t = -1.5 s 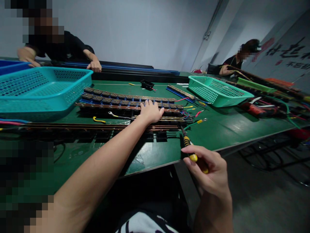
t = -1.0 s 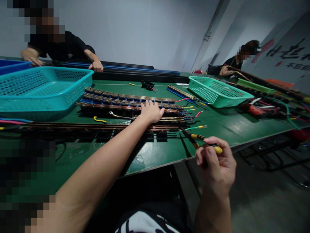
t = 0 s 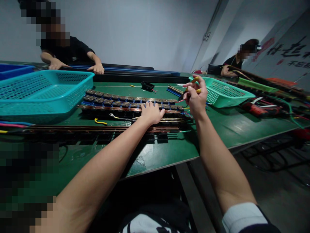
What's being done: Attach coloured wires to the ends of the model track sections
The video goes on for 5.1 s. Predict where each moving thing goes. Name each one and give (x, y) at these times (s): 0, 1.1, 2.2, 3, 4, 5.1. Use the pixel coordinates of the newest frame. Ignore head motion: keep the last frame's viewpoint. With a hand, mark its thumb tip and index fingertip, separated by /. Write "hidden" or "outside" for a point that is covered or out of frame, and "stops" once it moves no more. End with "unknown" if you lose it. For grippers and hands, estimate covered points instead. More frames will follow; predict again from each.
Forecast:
yellow-and-black handled pliers: (190, 90) (180, 99) (200, 97) (199, 98) (196, 100) (206, 113)
right hand: (189, 85)/(192, 74) (173, 98)/(173, 100) (202, 89)/(204, 85) (200, 91)/(202, 89) (193, 92)/(193, 96) (212, 109)/(211, 103)

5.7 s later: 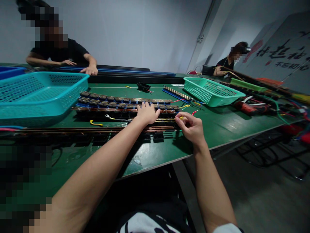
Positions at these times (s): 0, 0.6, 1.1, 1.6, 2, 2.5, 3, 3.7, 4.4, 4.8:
yellow-and-black handled pliers: (182, 120) (181, 120) (195, 115) (199, 114) (207, 120) (194, 124) (181, 129) (201, 124) (206, 147) (191, 140)
right hand: (176, 119)/(176, 119) (176, 120)/(175, 120) (204, 107)/(201, 111) (206, 111)/(211, 105) (215, 118)/(222, 109) (187, 122)/(187, 121) (175, 130)/(174, 129) (208, 120)/(209, 123) (209, 152)/(222, 140) (188, 145)/(191, 139)

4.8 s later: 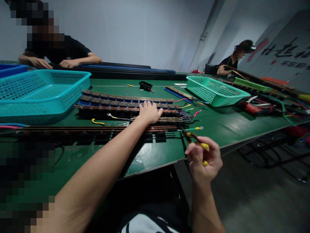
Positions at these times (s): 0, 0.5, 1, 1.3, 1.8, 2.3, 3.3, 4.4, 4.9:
yellow-and-black handled pliers: (195, 141) (187, 146) (197, 141) (226, 133) (189, 91) (185, 94) (184, 97) (199, 97) (180, 105)
right hand: (192, 146)/(195, 139) (180, 152)/(180, 148) (194, 152)/(204, 138) (215, 134)/(259, 118) (184, 88)/(192, 79) (182, 90)/(186, 88) (187, 88)/(186, 92) (205, 87)/(205, 86) (172, 105)/(173, 105)

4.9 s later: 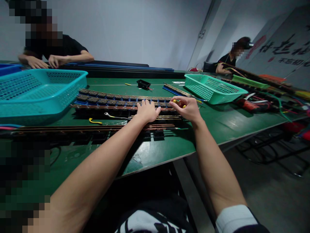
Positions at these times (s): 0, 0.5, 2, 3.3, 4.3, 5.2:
yellow-and-black handled pliers: (178, 103) (187, 98) (185, 113) (201, 107) (188, 123) (202, 119)
right hand: (170, 103)/(171, 103) (181, 92)/(181, 94) (178, 110)/(176, 111) (225, 97)/(213, 100) (183, 121)/(182, 118) (221, 114)/(211, 114)

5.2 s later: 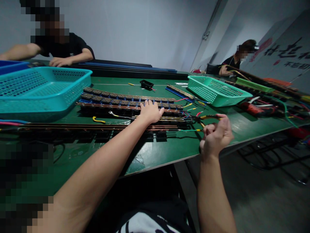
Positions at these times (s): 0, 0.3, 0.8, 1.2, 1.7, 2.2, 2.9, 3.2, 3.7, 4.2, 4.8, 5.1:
yellow-and-black handled pliers: (206, 121) (208, 122) (220, 138) (219, 142) (200, 142) (192, 146) (220, 146) (216, 97) (189, 93) (188, 93) (180, 99) (187, 96)
right hand: (226, 117)/(215, 117) (220, 121)/(219, 115) (250, 148)/(244, 131) (251, 151)/(240, 135) (205, 143)/(206, 139) (186, 153)/(189, 146) (225, 153)/(246, 138) (212, 93)/(229, 75) (187, 88)/(191, 81) (185, 89)/(188, 83) (173, 97)/(173, 99) (186, 88)/(186, 91)

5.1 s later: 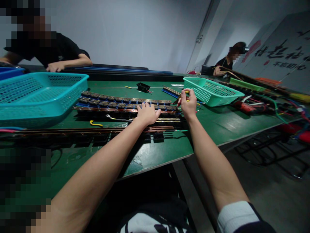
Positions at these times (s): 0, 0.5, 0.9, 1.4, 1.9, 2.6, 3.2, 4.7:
yellow-and-black handled pliers: (182, 98) (193, 99) (194, 100) (193, 98) (187, 101) (189, 101) (198, 109) (194, 110)
right hand: (181, 90)/(181, 92) (206, 87)/(199, 88) (207, 88)/(200, 90) (202, 89)/(196, 88) (180, 97)/(178, 99) (190, 91)/(187, 93) (209, 102)/(203, 99) (203, 104)/(196, 106)

